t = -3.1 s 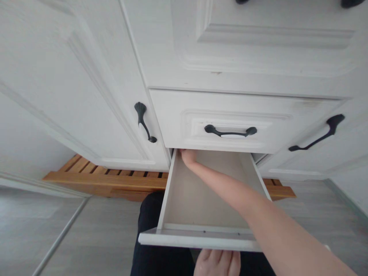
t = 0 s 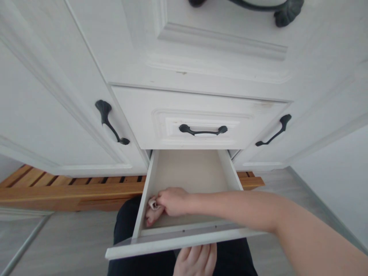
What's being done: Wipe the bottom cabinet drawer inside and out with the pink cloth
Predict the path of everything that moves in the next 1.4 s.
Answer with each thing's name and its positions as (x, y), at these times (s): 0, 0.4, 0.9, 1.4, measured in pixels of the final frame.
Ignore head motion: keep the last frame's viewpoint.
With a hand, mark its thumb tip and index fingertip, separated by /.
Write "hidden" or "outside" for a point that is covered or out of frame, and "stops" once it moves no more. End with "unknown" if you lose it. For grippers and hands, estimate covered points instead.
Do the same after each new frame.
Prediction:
pink cloth: (154, 211) (168, 168) (171, 187) (187, 160)
right hand: (162, 210)/(160, 209) (176, 170)/(173, 170) (179, 188)/(176, 187) (191, 161)/(187, 161)

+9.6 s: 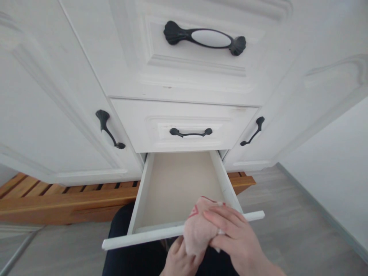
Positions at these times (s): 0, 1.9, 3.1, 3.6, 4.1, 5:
pink cloth: (200, 225) (143, 160) (215, 163) (205, 193) (149, 163) (180, 178)
white drawer with black handle: (182, 202) (181, 166) stops
left hand: (200, 249)/(205, 241) (184, 244)/(188, 234) (178, 235)/(181, 233) (180, 234)/(182, 232) (177, 232)/(180, 230) (176, 232)/(179, 231)
right hand: (212, 238)/(205, 237) (148, 162)/(139, 156) (216, 162)/(209, 162) (206, 183)/(200, 186) (145, 174)/(135, 171) (180, 179)/(175, 177)

